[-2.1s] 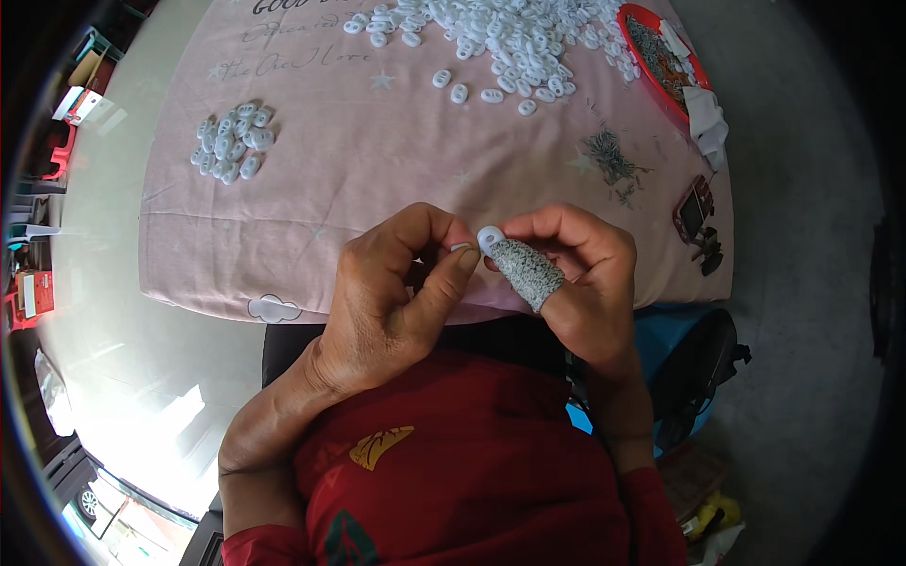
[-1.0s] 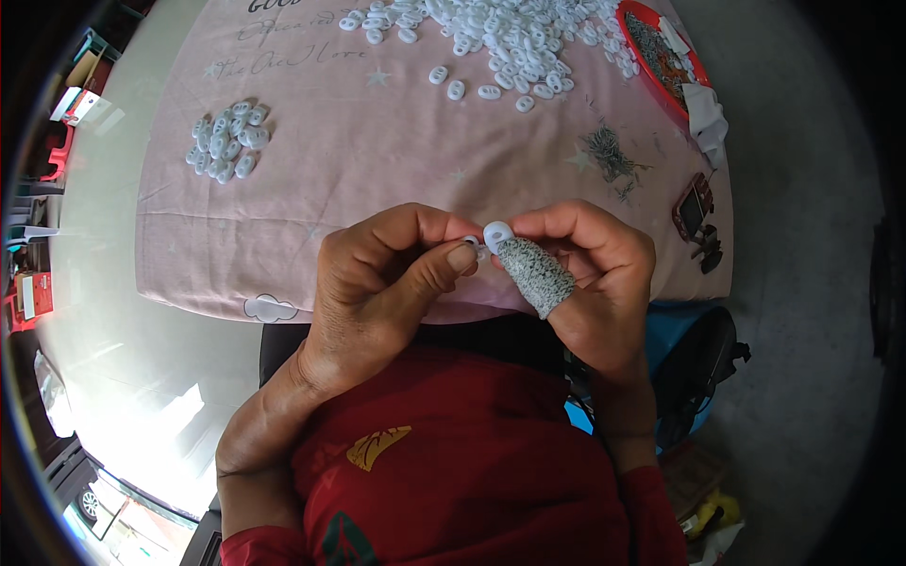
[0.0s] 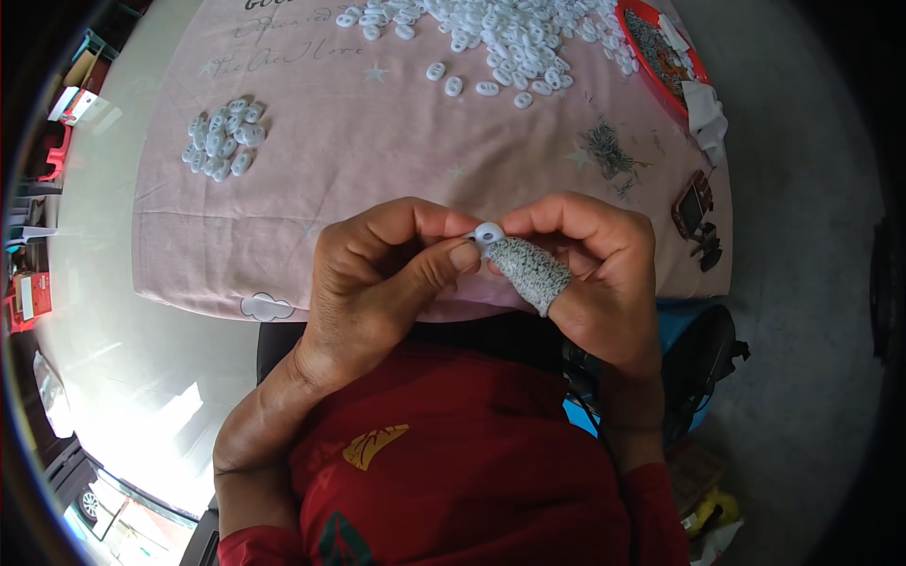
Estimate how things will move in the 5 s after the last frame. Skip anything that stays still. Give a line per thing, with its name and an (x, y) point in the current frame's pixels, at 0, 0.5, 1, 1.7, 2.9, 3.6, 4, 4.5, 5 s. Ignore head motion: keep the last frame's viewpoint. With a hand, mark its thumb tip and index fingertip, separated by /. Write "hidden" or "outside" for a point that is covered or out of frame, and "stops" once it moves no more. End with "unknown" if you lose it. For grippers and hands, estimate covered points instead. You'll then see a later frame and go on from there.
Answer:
white oval cord-lock housing: (488, 236) (491, 240) (481, 231) (484, 235) (491, 256) (481, 256) (463, 261) stops
left hand: (465, 254)/(476, 236) (469, 252)/(474, 232) (460, 239)/(472, 228) (460, 241)/(474, 233) (467, 247)/(481, 246) (458, 249)/(466, 251) (446, 252)/(453, 255) (440, 258)/(451, 255) (441, 258)/(448, 257)
right hand: (512, 259)/(499, 234) (538, 255)/(495, 221) (521, 253)/(483, 207) (485, 254)/(478, 193) (506, 266)/(477, 205) (511, 259)/(473, 211) (508, 262)/(458, 219) (499, 261)/(450, 224) (510, 262)/(489, 246)

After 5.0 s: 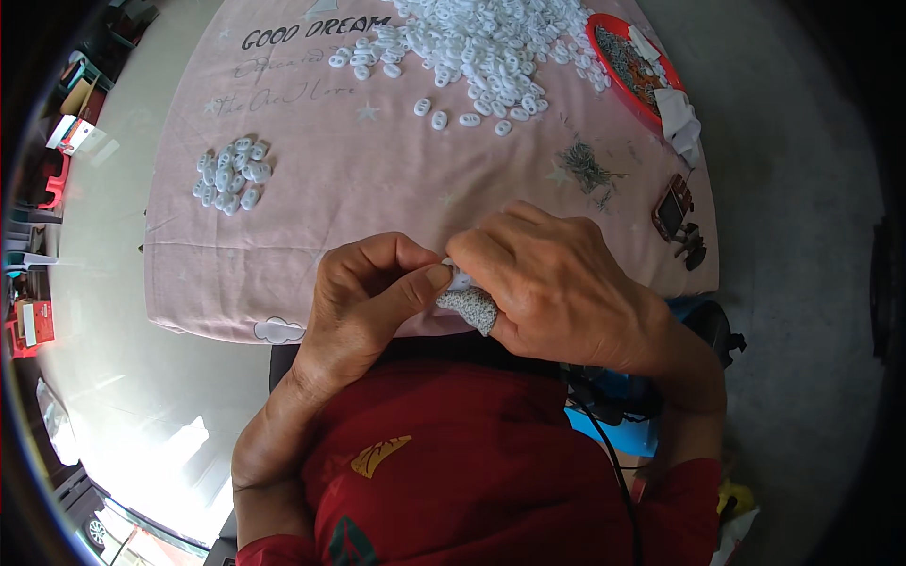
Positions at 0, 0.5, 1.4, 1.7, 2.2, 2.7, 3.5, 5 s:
white oval cord-lock housing: (457, 277) (459, 279) (455, 272) (453, 270) (450, 265) (228, 204) hidden hidden
left hand: (436, 275)/(442, 274) (444, 273)/(447, 273) (449, 285)/(454, 282) (432, 269)/(441, 266) (435, 266)/(444, 263) (248, 179)/(241, 169) (417, 83)/(414, 75) (413, 95)/(415, 86)
right hand: (498, 275)/(477, 262) (501, 272)/(489, 264) (495, 285)/(486, 281) (489, 269)/(458, 240) (467, 278)/(448, 230) (535, 214)/(533, 185) (587, 192)/(583, 165) (582, 195)/(574, 169)

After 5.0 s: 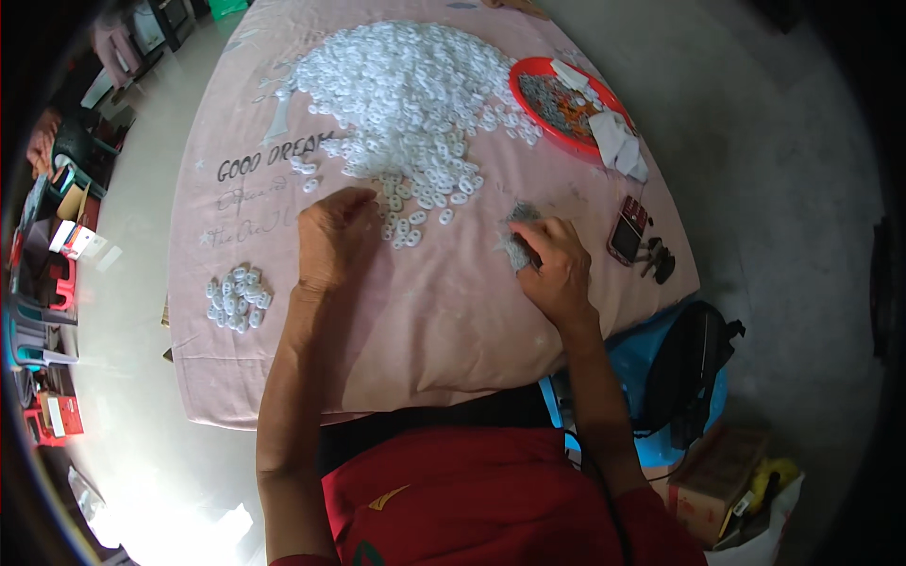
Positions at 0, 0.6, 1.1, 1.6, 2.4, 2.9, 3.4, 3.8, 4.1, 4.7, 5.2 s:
small white cord-lock plunger: hidden (401, 272) (416, 298) (424, 310) (415, 347) (413, 351) (415, 351) (416, 350) (414, 349) (425, 358) (421, 353)
left hand: (368, 204)/(368, 194) (393, 273)/(399, 263) (408, 302)/(410, 294) (411, 316)/(419, 302) (402, 350)/(407, 341) (406, 359)/(405, 345) (410, 360)/(405, 346) (413, 356)/(410, 344) (410, 358)/(411, 337) (418, 367)/(425, 351) (411, 355)/(419, 345)
right hand: (536, 250)/(521, 230) (546, 240)/(540, 219) (526, 251)/(512, 234) (512, 259)/(506, 244) (448, 354)/(431, 339) (451, 353)/(435, 341) (456, 352)/(437, 344) (452, 355)/(438, 344) (447, 356)/(430, 345) (449, 361)/(439, 352) (453, 358)/(440, 343)

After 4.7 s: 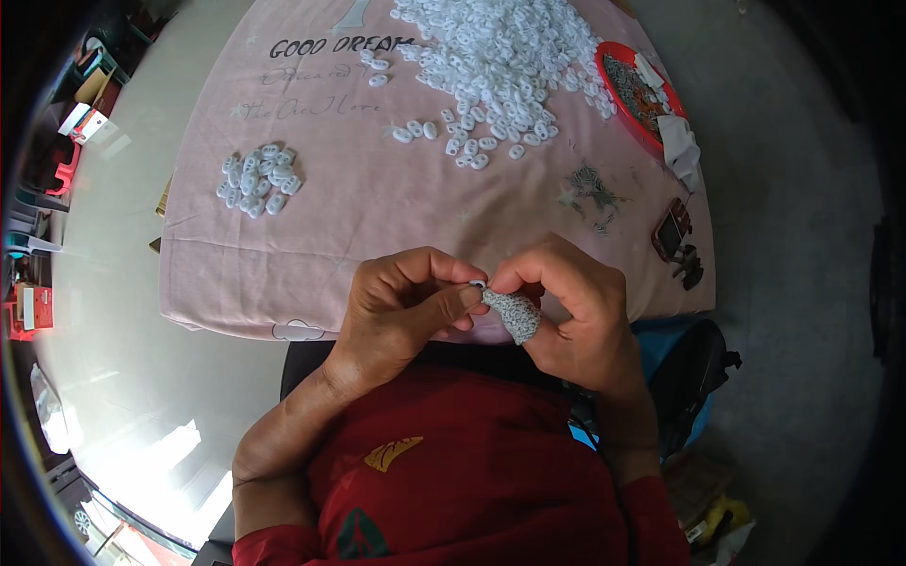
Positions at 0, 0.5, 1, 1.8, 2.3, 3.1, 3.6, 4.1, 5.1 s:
left hand: (469, 295)/(479, 279) (467, 279)/(475, 271) (472, 288)/(481, 273) (471, 286)/(480, 287) (469, 278)/(483, 270) (477, 293)/(480, 283) (468, 272)/(478, 264) (473, 273)/(485, 269) (467, 264)/(481, 263)
right hand: (508, 296)/(507, 281) (513, 293)/(508, 272) (510, 295)/(512, 277) (509, 297)/(507, 274) (519, 295)/(512, 281) (516, 302)/(514, 288) (512, 287)/(507, 266) (512, 281)/(509, 265) (504, 271)/(498, 255)

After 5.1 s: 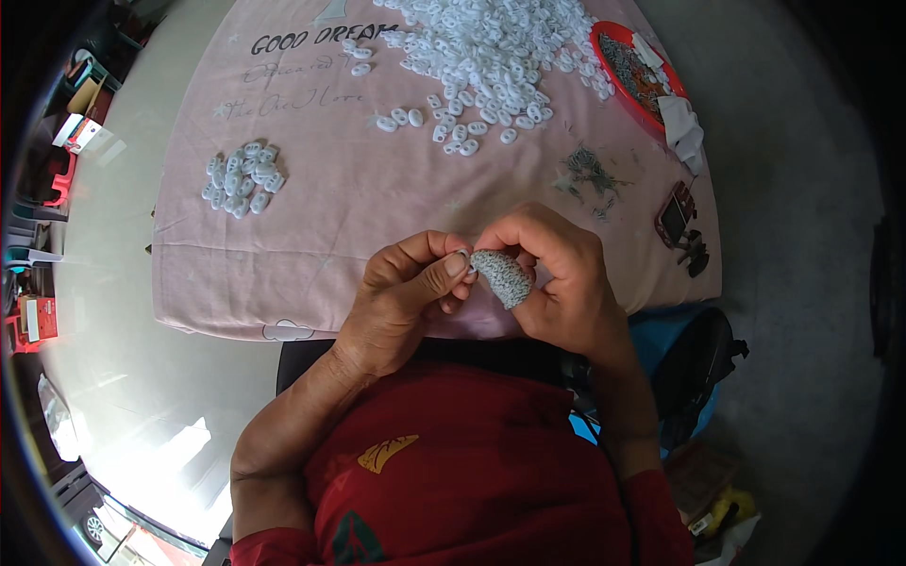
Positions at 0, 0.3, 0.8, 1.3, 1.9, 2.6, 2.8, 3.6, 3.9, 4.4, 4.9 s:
small white cord-lock plunger: (467, 262) (463, 263) (447, 245) (450, 287) (409, 298) (441, 272) (454, 265) hidden hidden hidden hidden
white oval cord-lock housing: (469, 147) (469, 147) (469, 147) (469, 147) (469, 147) (506, 220) (495, 245) (474, 260) (476, 270) stops
tiny metal spring: hidden hidden (452, 235) (457, 279) (415, 291) (446, 264) (459, 257) hidden hidden hidden hidden
left hand: (456, 256)/(471, 254) (456, 263)/(471, 260) (435, 238)/(451, 237) (440, 280)/(457, 278) (400, 292)/(411, 289) (428, 263)/(449, 261) (439, 258)/(454, 253) (445, 272)/(451, 276) (447, 281)/(452, 278) stops
right hand: (496, 263)/(488, 245) (488, 270)/(482, 256) (498, 215)/(484, 194) (520, 264)/(513, 210) (542, 232)/(524, 193) (520, 224)/(497, 205) (506, 264)/(483, 217) (505, 284)/(467, 237) (510, 290)/(469, 245) (503, 294)/(458, 249) (525, 302)/(465, 248)

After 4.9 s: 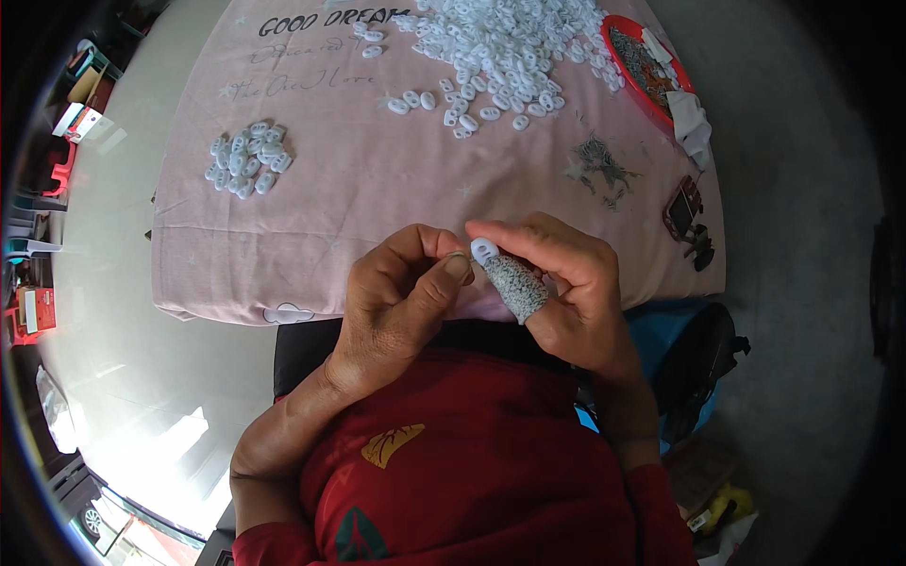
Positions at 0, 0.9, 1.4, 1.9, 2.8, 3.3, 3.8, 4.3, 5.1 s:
white oval cord-lock housing: (484, 252) (481, 254) (479, 250) (478, 246) (481, 258) (481, 264) (486, 278) stops
left hand: (461, 266)/(466, 263) (462, 266)/(467, 259) (460, 256)/(467, 249) (446, 247)/(465, 247) (457, 257)/(473, 257) (454, 260)/(467, 268) (461, 263)/(475, 270) (469, 268)/(483, 270) (471, 269)/(482, 271)
right hand: (537, 287)/(478, 230) (533, 288)/(477, 228) (514, 276)/(473, 226) (502, 280)/(471, 215) (488, 273)/(476, 214) (489, 275)/(477, 222) (486, 286)/(473, 237) (498, 285)/(482, 239) (514, 278)/(479, 236)

